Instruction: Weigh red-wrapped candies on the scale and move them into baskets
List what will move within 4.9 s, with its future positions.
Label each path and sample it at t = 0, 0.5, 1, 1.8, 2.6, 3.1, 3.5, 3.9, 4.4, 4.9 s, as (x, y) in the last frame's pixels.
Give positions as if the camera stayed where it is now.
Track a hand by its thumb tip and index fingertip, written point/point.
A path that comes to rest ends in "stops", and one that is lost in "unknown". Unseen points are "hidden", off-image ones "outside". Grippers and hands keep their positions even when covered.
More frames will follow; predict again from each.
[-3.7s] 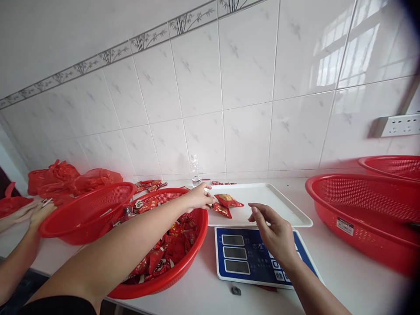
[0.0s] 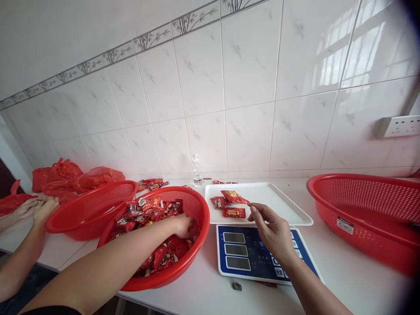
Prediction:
red and gold candy packet: (234, 197) (234, 197) (234, 197) (234, 197) (234, 197) (234, 197) (239, 192) (244, 190) (242, 192) (247, 195)
pink and gold wrapped candy: hidden (187, 206) (191, 192) (218, 203) (221, 210) stops
left hand: (191, 241)/(194, 226) (186, 213)/(191, 208) (191, 201)/(197, 191) (218, 193)/(213, 191) (198, 196)/(195, 197) (227, 217)/(226, 193) (227, 205)/(232, 184) (210, 206)/(225, 194) (235, 195)/(233, 183) (246, 204)/(245, 191)

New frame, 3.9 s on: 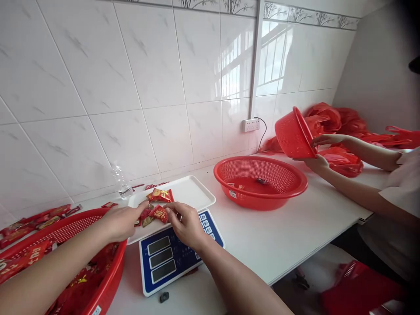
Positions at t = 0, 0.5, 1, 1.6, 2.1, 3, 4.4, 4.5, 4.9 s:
red and gold candy packet: (160, 195) (159, 198) (165, 200) (154, 187) (180, 197) (184, 194) (181, 196) (176, 199) (177, 199)
small red wrapped candy: (139, 216) (139, 216) (139, 216) (139, 216) (139, 216) (139, 216) (152, 178) (157, 175) (161, 180)
pink and gold wrapped candy: (146, 220) (146, 220) (146, 220) (146, 220) hidden hidden (155, 207) (158, 202) hidden
left hand: (129, 226)/(149, 204) (158, 202)/(157, 189) (170, 207)/(170, 193) (155, 195)/(160, 183) (173, 208)/(188, 195) unknown
right hand: (168, 209)/(162, 211) (168, 211)/(163, 212) (167, 211)/(162, 212) (171, 206)/(168, 206) (183, 192)/(183, 181) (194, 184)/(188, 184) (189, 188)/(181, 187) stops

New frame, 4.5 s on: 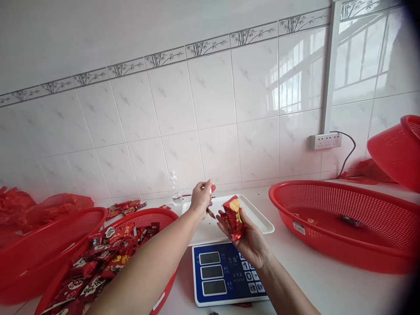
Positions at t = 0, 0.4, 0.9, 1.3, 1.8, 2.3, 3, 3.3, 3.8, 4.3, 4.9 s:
red and gold candy packet: (233, 214) (234, 215) (233, 215) (233, 217) (228, 220) (220, 224) (159, 217) (131, 216) (51, 239) hidden hidden
left hand: (212, 180)/(210, 189) (226, 188)/(224, 194) (226, 193)/(236, 209) (226, 193)/(234, 199) (216, 195)/(224, 198) (208, 198)/(219, 206) (167, 215)/(166, 206) (134, 212)/(131, 206) (58, 239)/(54, 231) (133, 241)/(139, 232) (161, 255)/(165, 249)
right hand: (238, 208)/(228, 205) (240, 208)/(230, 203) (238, 207)/(232, 203) (235, 212)/(234, 205) (231, 214)/(228, 207) (217, 213)/(215, 203) (168, 206)/(166, 201) (151, 209)/(155, 200) (201, 215)/(199, 207) (209, 220)/(209, 212) (224, 222)/(220, 217)

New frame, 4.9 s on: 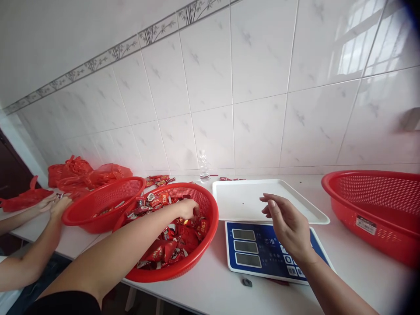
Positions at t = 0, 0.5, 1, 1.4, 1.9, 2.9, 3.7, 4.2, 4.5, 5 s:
red packet with yellow print: hidden (220, 186) (237, 199) (237, 199) (237, 199) (237, 199) (237, 199) (237, 199) (240, 199) (244, 195)
handful of small red candies: hidden hidden hidden (193, 206) (194, 185) (227, 193) stops
left hand: (194, 222)/(197, 218) (206, 175)/(204, 169) (202, 234)/(201, 217) (192, 209)/(195, 207) (199, 187)/(196, 186) (207, 187)/(205, 190) (199, 204)/(199, 206) (201, 196)/(204, 193) (237, 204)/(235, 188) (255, 194)/(239, 180)
right hand: (269, 203)/(262, 197) (271, 201)/(263, 196) (269, 202)/(260, 197) (270, 202)/(260, 198) (270, 202)/(260, 198) (272, 200)/(262, 196) (269, 201)/(259, 198) (271, 201)/(260, 198) (271, 200)/(260, 197) (282, 197)/(270, 193)

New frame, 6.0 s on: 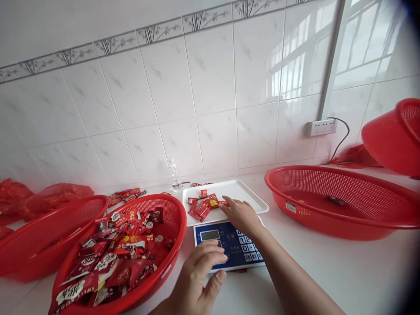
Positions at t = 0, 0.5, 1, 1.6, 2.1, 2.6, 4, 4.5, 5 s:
red packet with yellow print: (207, 204) (197, 206) (201, 200) (212, 182) (267, 152) (309, 204) hidden hidden (310, 208)
handful of small red candies: (198, 198) (198, 198) (198, 198) (198, 198) (198, 198) (198, 198) (217, 180) hidden hidden
left hand: (221, 274)/(230, 262) (217, 258)/(225, 257) (219, 254)/(227, 262) (218, 251)/(224, 260) (219, 252)/(227, 258) (220, 252)/(227, 260) (216, 249)/(224, 258) (220, 249)/(227, 257) outside/(241, 304)
right hand: (220, 204)/(221, 198) (192, 214)/(196, 192) (194, 205)/(199, 196) (205, 182)/(211, 184) (258, 152)/(267, 154) (292, 170)/(293, 176) (218, 177)/(225, 186) (277, 183)/(290, 194) (216, 211)/(214, 208)

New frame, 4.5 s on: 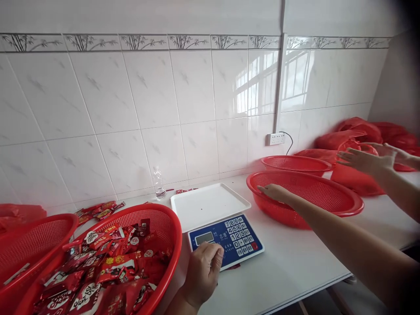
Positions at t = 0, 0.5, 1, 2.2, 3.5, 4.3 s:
red and white patterned candies: hidden hidden hidden (164, 233) (199, 204) (199, 204)
left hand: (221, 249)/(226, 256) (250, 310)/(250, 293) (139, 243)/(136, 232) (158, 250)/(163, 238) (165, 219)/(164, 218) (156, 213)/(158, 211)
right hand: (255, 184)/(265, 191) (209, 214)/(206, 211) (213, 214)/(210, 213) stops

